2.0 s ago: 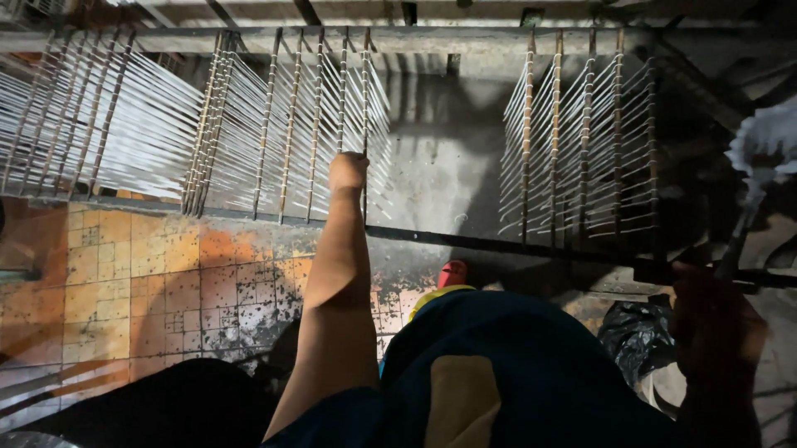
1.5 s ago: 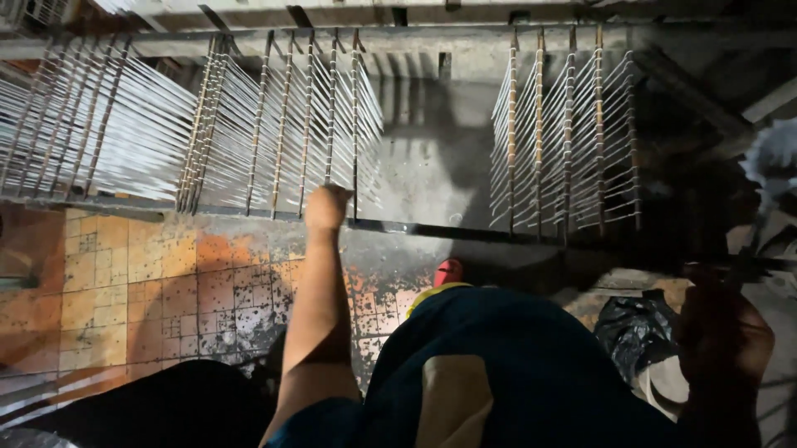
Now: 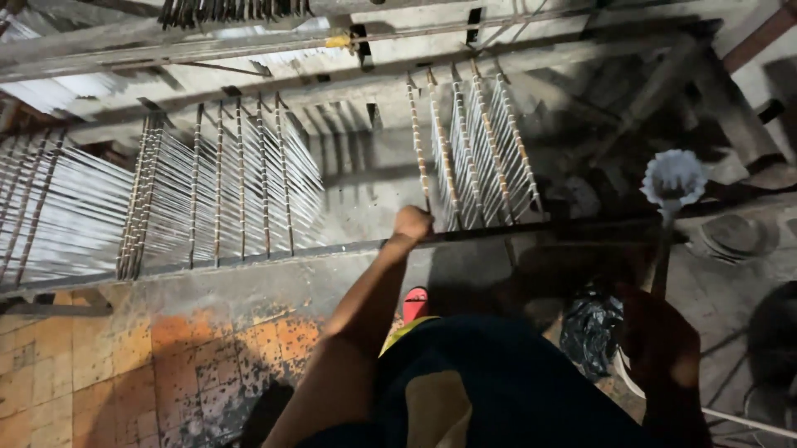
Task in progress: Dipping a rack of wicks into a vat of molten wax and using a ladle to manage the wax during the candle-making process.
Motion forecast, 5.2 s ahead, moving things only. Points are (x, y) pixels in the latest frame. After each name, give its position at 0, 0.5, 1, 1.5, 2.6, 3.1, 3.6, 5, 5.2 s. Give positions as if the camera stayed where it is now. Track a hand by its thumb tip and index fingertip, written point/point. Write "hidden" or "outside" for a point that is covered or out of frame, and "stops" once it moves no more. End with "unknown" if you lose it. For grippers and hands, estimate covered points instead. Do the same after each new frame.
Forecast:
wooden rod with hanging wicks: (418, 149) (348, 93) (194, 204) outside outside outside outside outside outside
wax-coated metal ladle: (667, 224) (619, 141) outside outside outside outside outside outside outside
left hand: (430, 221)/(428, 229) (301, 193)/(298, 194) (38, 406)/(42, 397) outside outside outside outside outside outside
right hand: (629, 314)/(626, 291) (615, 212)/(590, 198) (387, 16)/(371, 27) outside outside outside outside outside outside

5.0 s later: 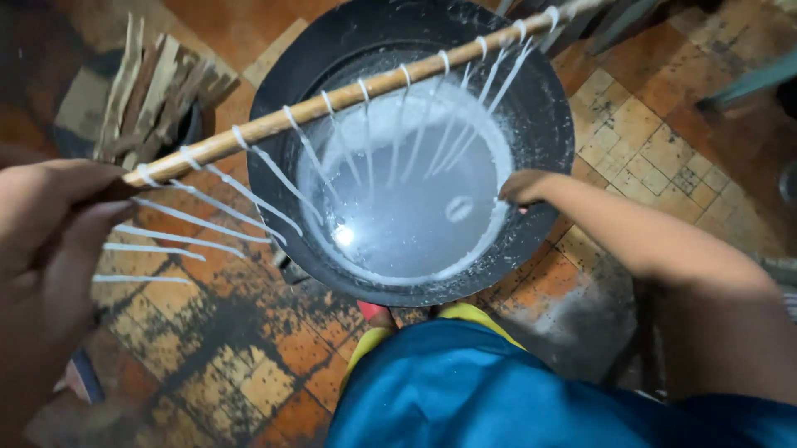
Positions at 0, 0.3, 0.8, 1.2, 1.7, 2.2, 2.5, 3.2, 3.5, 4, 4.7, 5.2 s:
wooden rod with hanging wicks: (355, 95) (341, 101) (330, 129) (316, 138) (298, 149) (271, 148) (319, 119) (283, 83) (321, 83) (398, 80) (441, 169) (423, 161)
wax-coated metal ladle: (479, 204) (488, 214) (449, 112) (470, 134) (437, 177) (473, 179) (440, 217) (455, 226) (395, 242) (414, 230) (486, 237) (471, 218)
left hand: (128, 201)/(119, 181) (141, 224)/(127, 202) (130, 306)/(125, 279) unknown
right hand: (505, 197)/(499, 204) (504, 197)/(509, 202) (473, 120)/(470, 127) (497, 127)/(494, 134) (470, 167)/(457, 175) (494, 167)/(486, 174) (469, 203)/(451, 210) (477, 222)/(470, 222) (418, 241)/(392, 241) (452, 243)/(438, 242) (542, 274)/(522, 257) (530, 263)/(514, 243)

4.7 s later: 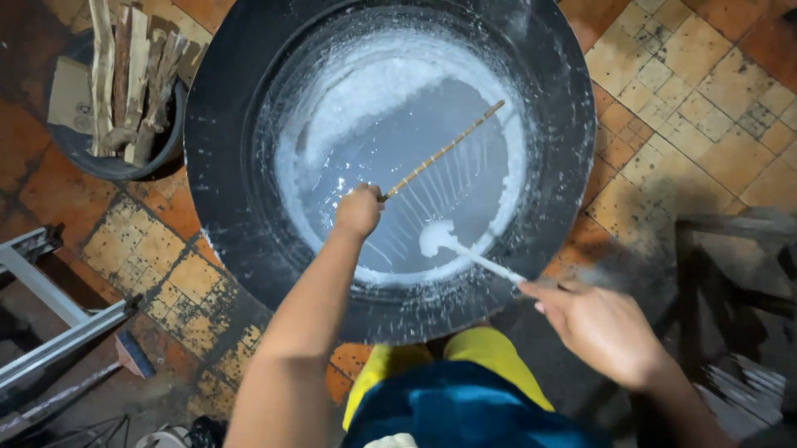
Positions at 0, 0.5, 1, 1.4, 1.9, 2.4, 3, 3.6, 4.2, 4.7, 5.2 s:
wooden rod with hanging wicks: (436, 157) (421, 139) (418, 139) (413, 121) outside (363, 31) (417, 119) (428, 145) (420, 130) (402, 73) (321, 6)
wax-coated metal ladle: (479, 260) (467, 228) (469, 216) (517, 186) (674, 89) (701, 91) (692, 95) (700, 120) (685, 129) (660, 88) (497, 204)
left hand: (379, 204)/(379, 204) (378, 184)/(381, 184) (378, 182)/(378, 185) (356, 173)/(360, 169) (263, 91)/(256, 86) (260, 132)/(252, 122) (342, 198)/(339, 192) (379, 186)/(381, 185) (371, 174)/(374, 174) (317, 145)/(312, 140) (211, 102)/(218, 88)
right hand: (546, 310)/(524, 285) (536, 286)/(517, 259) (529, 279)/(514, 250) (531, 262)/(552, 221) (585, 186)/(577, 172) (622, 187)/(594, 164) (620, 188)/(590, 164) (619, 201)/(599, 179) (609, 197)/(592, 181) (624, 208)/(601, 182) (544, 215)/(531, 210)

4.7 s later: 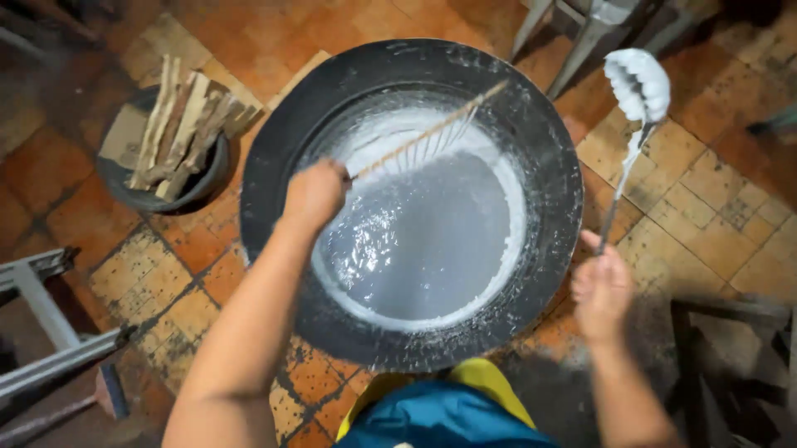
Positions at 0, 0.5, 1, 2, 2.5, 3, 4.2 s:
wooden rod with hanging wicks: (423, 137) (375, 80) (366, 112) (343, 138) (346, 140) (398, 161) (424, 205)
wax-coated metal ladle: (629, 162) (497, 249) (481, 221) (417, 236) (473, 259) (375, 277) (448, 289)
left hand: (346, 187)/(342, 182) (280, 137)/(286, 128) (277, 179)/(274, 173) (269, 193)/(267, 186) (281, 186)/(277, 178) (326, 205)/(324, 200) (389, 245)/(388, 246)
right hand: (606, 256)/(587, 235) (539, 260)/(527, 257) (497, 219)/(498, 219) (447, 241)/(429, 241) (501, 263)/(502, 266) (405, 289)/(401, 293) (498, 330)/(482, 313)

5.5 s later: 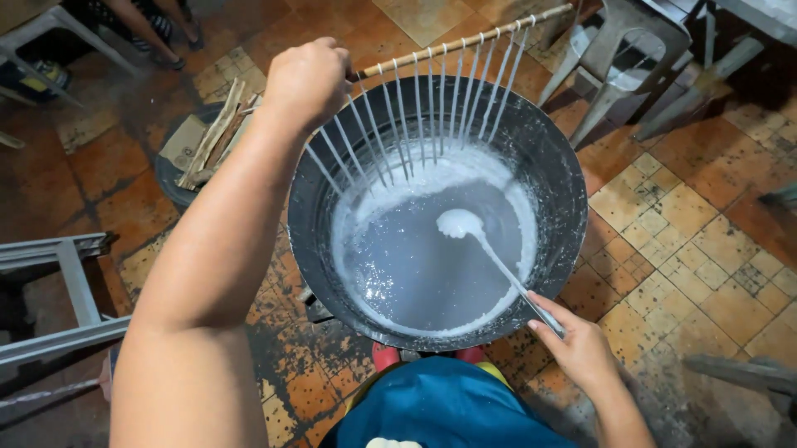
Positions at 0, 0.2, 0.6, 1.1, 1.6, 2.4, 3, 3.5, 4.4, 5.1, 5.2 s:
wooden rod with hanging wicks: (448, 50) (444, 49) (449, 120) (448, 220) (444, 211) (440, 140) (431, 143) (413, 135) (396, 143) (438, 152) (449, 159)
wax-coated metal ladle: (498, 263) (508, 258) (539, 235) (540, 231) (526, 230) (523, 252) (497, 230) (498, 228) (481, 263) (416, 286) (428, 290)
left hand: (349, 85)/(347, 78) (347, 85)/(344, 79) (371, 154)/(365, 151) (409, 242)/(407, 240) (401, 239)/(403, 242) (362, 176)/(357, 174) (353, 202)/(346, 196) (338, 198)/(333, 196) (334, 187)/(327, 189) (368, 183)/(374, 185) (378, 190)/(381, 192)
right hand: (533, 323)/(530, 293) (541, 326)/(541, 294) (561, 313)/(567, 286) (561, 302)/(567, 275) (544, 294)/(549, 272) (563, 277)/(553, 266) (511, 232)/(514, 236) (519, 233)/(521, 236) (509, 271)/(495, 268) (460, 300)/(434, 295) (480, 308)/(449, 300)

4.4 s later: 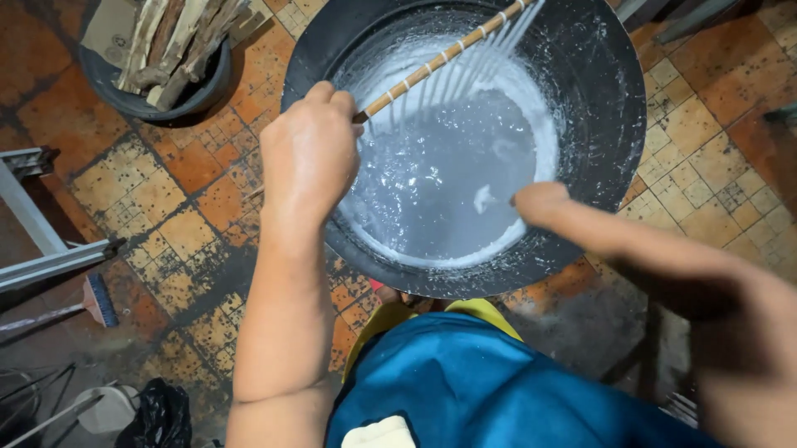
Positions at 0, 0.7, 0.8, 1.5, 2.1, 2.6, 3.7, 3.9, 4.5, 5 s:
wooden rod with hanging wicks: (438, 62) (481, 70) (491, 80) (466, 146) (480, 127) outside (490, 102) (477, 138) (466, 123) (500, 100)
wax-coated metal ladle: (501, 200) (434, 231) (449, 236) (498, 241) (510, 237) (528, 237) (565, 211) (561, 214) (562, 201) (600, 276)
left hand: (351, 125)/(342, 127) (386, 111)/(393, 114) (398, 120)/(400, 123) (416, 177)/(416, 179) (414, 159)/(417, 155) outside (406, 128)/(401, 126) (407, 152)/(409, 152) (411, 144)/(411, 144) (416, 118)/(410, 110)
right hand: (533, 210)/(514, 205) (485, 248)/(453, 239) (509, 259)/(471, 246) (543, 290)/(527, 268) (560, 291)/(541, 266) (577, 293)/(558, 265) (614, 278)/(598, 256) (608, 274)/(588, 253) (600, 263)/(590, 238) (568, 365)/(597, 339)

